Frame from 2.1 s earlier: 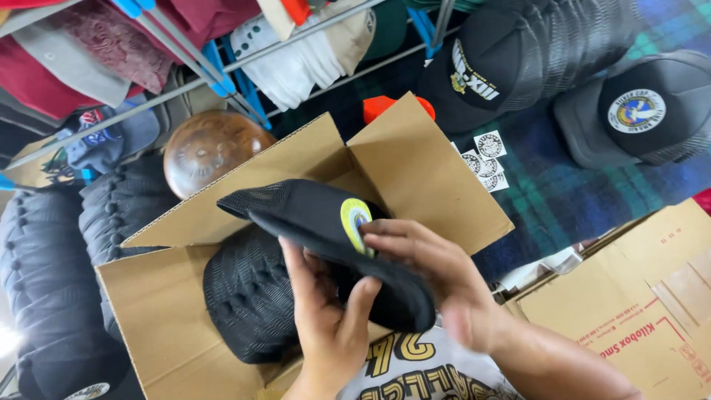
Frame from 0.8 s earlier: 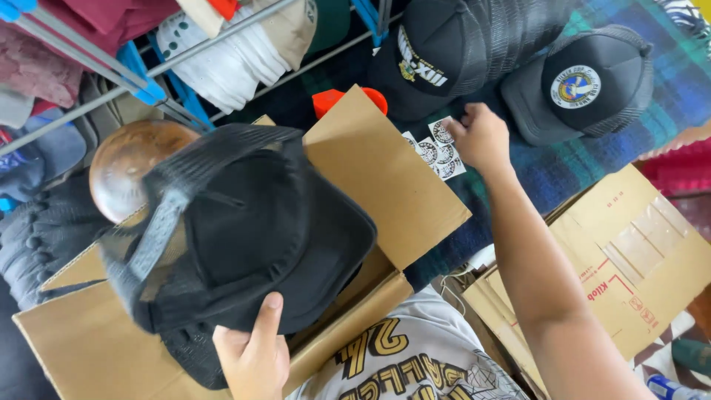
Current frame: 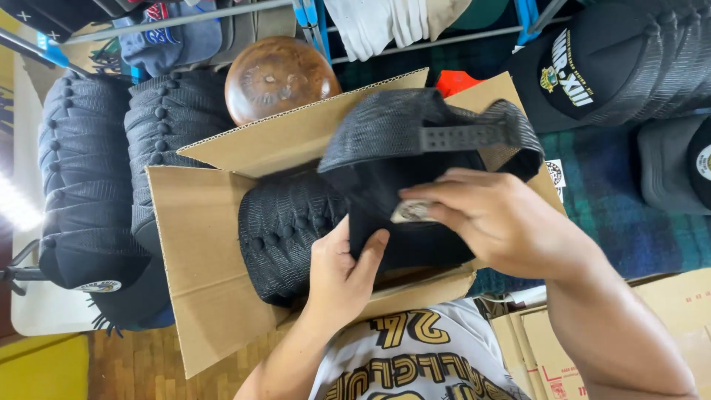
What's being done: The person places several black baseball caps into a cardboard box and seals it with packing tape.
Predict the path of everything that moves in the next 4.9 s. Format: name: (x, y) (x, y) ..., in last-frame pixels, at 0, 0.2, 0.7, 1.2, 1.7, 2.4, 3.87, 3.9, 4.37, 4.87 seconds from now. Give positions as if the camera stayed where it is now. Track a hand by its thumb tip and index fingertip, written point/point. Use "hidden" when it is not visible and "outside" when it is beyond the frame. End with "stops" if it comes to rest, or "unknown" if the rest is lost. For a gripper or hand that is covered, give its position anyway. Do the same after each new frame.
black mesh cap with yellow patch: (417, 172) (420, 176) (421, 173) (420, 160) (410, 216) (355, 212) (368, 217) stops
nested stack of black mesh caps: (289, 239) (289, 239) (289, 239) (289, 239) (289, 239) (289, 239) (293, 230) (293, 229) (293, 228) (304, 230)
black and white logo sticker: (411, 211) (400, 196) (402, 202) (409, 195) hidden hidden hidden hidden hidden hidden
left hand: (381, 231)/(383, 226) (379, 235)/(372, 250) (376, 240)/(376, 246) (374, 262)/(336, 215) (448, 360)/(406, 194) (321, 238)/(304, 204) (345, 243)/(290, 193) (330, 237)/(272, 194) (342, 246)/(301, 200) (391, 264)/(353, 201)
right hand: (430, 209)/(403, 192) (407, 173)/(416, 166) (414, 193)/(436, 171) (454, 230)/(476, 184) (470, 293)/(469, 268) (454, 261)/(408, 236) (357, 226)/(349, 180) (357, 225)/(350, 181) (344, 241)/(344, 183) (366, 226)/(371, 176)

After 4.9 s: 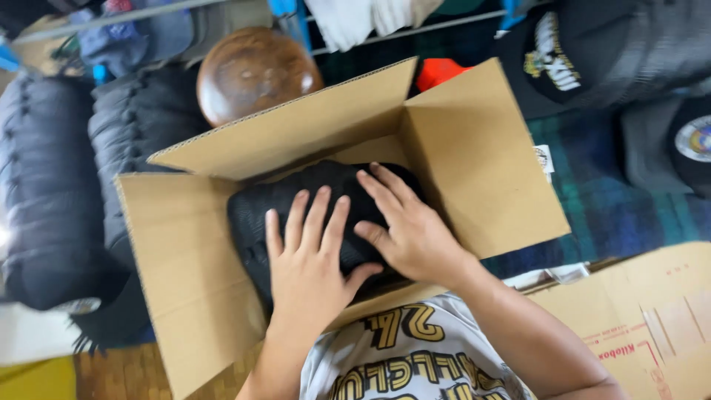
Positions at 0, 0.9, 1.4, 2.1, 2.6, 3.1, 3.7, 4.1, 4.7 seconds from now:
black mesh cap with yellow patch: (361, 217) (387, 211) (386, 210) (384, 207) (391, 209) (411, 219) hidden hidden hidden
black mesh cap with round blue and white patch: (672, 144) (672, 144) (691, 138) (585, 177) (591, 180) (638, 156) (400, 168) (408, 194) (395, 178)
nested stack of black mesh caps: (294, 233) (316, 207) (317, 199) (317, 190) (314, 197) (260, 247) stops
left hand: (386, 263)/(343, 200) (408, 254)/(373, 195) unknown
right hand: (359, 225)/(361, 173) (594, 163)/(588, 152) outside (658, 143)/(674, 132) (673, 151)/(679, 161) outside (457, 282)/(462, 223) (475, 222)/(473, 187) (489, 204)/(492, 170)

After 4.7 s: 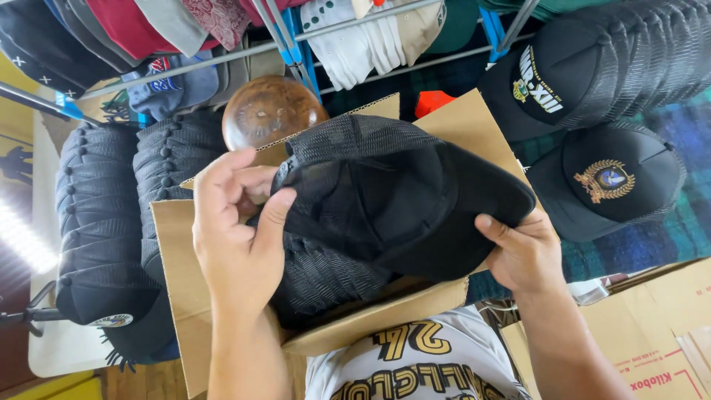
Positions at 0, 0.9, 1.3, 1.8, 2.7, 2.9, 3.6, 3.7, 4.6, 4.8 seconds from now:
black mesh cap with round blue and white patch: (394, 200) (350, 178) (363, 175) (389, 181) (400, 178) (375, 166) (409, 220) (406, 232) (361, 226) (383, 233)
black and white logo sticker: hidden (516, 172) (521, 154) (593, 165) (375, 218) (371, 199) (396, 235) hidden hidden hidden
left hand: (290, 191)/(257, 160) (345, 257)/(283, 221) (354, 252)/(297, 212) (367, 251)/(334, 208) (372, 250)/(358, 218) (362, 244)/(319, 220) (353, 259)/(368, 206) (412, 288)/(423, 218) (378, 275)/(340, 225) (401, 284)/(374, 224)
right hand: (479, 220)/(481, 189) (519, 160)/(530, 149) (516, 160)/(517, 159) (606, 161)/(602, 165) (378, 190)/(377, 143) (437, 204)/(453, 197) (472, 268)/(529, 293) (475, 277)/(527, 304) (400, 276)/(410, 215) (382, 280)/(390, 188)

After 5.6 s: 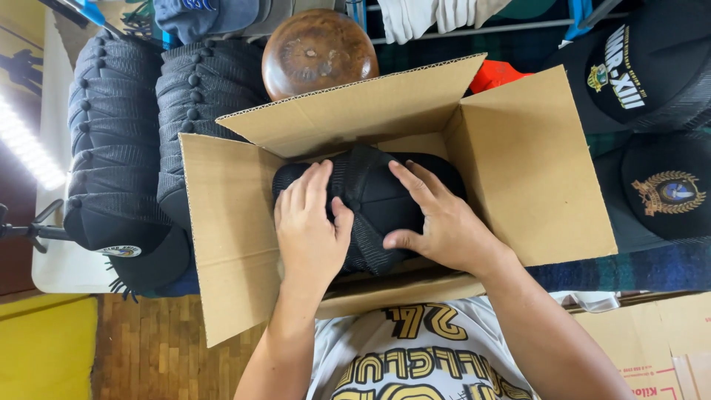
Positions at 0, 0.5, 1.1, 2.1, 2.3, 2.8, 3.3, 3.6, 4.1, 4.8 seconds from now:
black mesh cap with round blue and white patch: (394, 209) (401, 208) (431, 194) (468, 204) (531, 211) (513, 234) hidden hidden hidden hidden
black mesh cap with gold wreath emblem: (661, 192) (661, 192) (661, 192) outside outside (403, 162) (437, 195) (458, 143) (383, 148) (447, 164)
nested stack of black mesh caps: (322, 211) (323, 217) (344, 208) (377, 185) (409, 199) (332, 228) stops
black and white logo sticker: hidden hidden hidden (583, 181) (583, 181) (583, 181) (583, 181) (583, 181) (583, 181) (702, 184)
left hand: (338, 201)/(330, 163) (399, 247)/(394, 190) (434, 225)/(422, 178) (440, 235)/(422, 178) (486, 264)/(457, 170) (403, 289)/(400, 209) (322, 142)/(343, 143) (401, 235)/(363, 215) (399, 224)/(390, 213) (419, 233)/(397, 241)
right hand: (382, 238)/(390, 160) (398, 254)/(394, 169) (511, 233)/(513, 198) outside outside (569, 279)/(577, 206) (536, 221)/(544, 186) (530, 222)/(551, 203) (640, 156)/(647, 157) (708, 182)/(695, 169)

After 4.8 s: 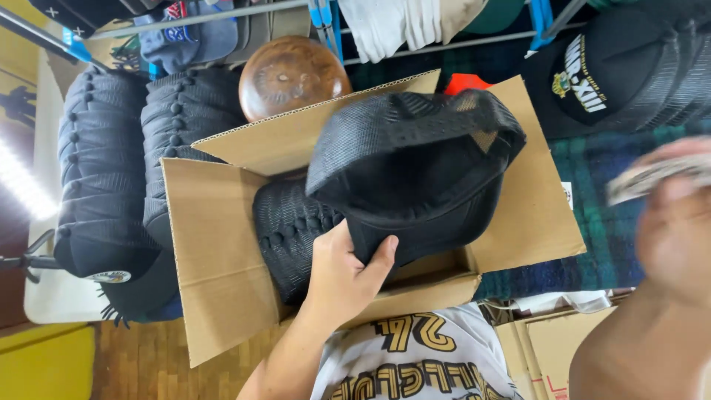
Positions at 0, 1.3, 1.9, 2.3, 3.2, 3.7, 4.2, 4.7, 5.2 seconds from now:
black mesh cap with gold wreath emblem: (417, 172) (450, 170) (424, 187) (463, 194) (385, 204) (390, 209) (396, 215) (405, 216) (395, 207)
nested stack of black mesh caps: (291, 236) (291, 236) (291, 236) (291, 236) (291, 236) (301, 230) (311, 229) (331, 219) (316, 214)
black and white logo sticker: (655, 178) (410, 209) (409, 206) hidden hidden hidden hidden hidden hidden
left hand: (390, 239)/(371, 249) (391, 245)/(372, 250) (340, 232)/(252, 185) (439, 394)/(485, 197) (367, 258)/(329, 240) (390, 262)/(362, 205) (307, 255)/(266, 225) (332, 241)/(289, 202) (335, 246)/(285, 205)
right hand: (661, 175)/(649, 164) (424, 196)/(432, 166) (459, 249)/(508, 279) (480, 290)/(496, 277) (462, 266)/(410, 248) (393, 242)/(417, 164) (366, 238)/(382, 171) (379, 231)/(396, 163) (362, 251)/(361, 182)

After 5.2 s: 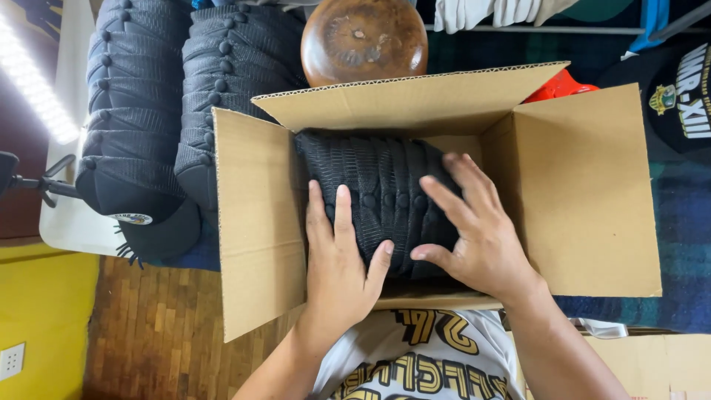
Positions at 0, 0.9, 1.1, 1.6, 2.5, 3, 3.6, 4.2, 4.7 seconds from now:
black mesh cap with gold wreath emblem: (444, 206) (436, 207) (453, 219) stops
brown cardboard box: (405, 194) (405, 194) (405, 194) (399, 201) (425, 209) stops
small pile of logo stickers: (620, 214) (620, 214) (620, 214) (620, 214) (633, 217) hidden hidden hidden (653, 162)
left hand: (386, 242)/(341, 189) (383, 192)/(331, 148) (377, 220)/(319, 164) (235, 257)/(200, 200) (304, 282)/(288, 254) (424, 304)/(422, 281) (428, 292)/(424, 278) stops
right hand: (418, 255)/(432, 180) (391, 270)/(391, 170) (437, 233)/(459, 146) (513, 206)/(554, 140) (647, 201)/(663, 176) (610, 204)/(618, 192) (559, 208)/(563, 196) (604, 199)/(606, 185) (620, 176)/(625, 160)

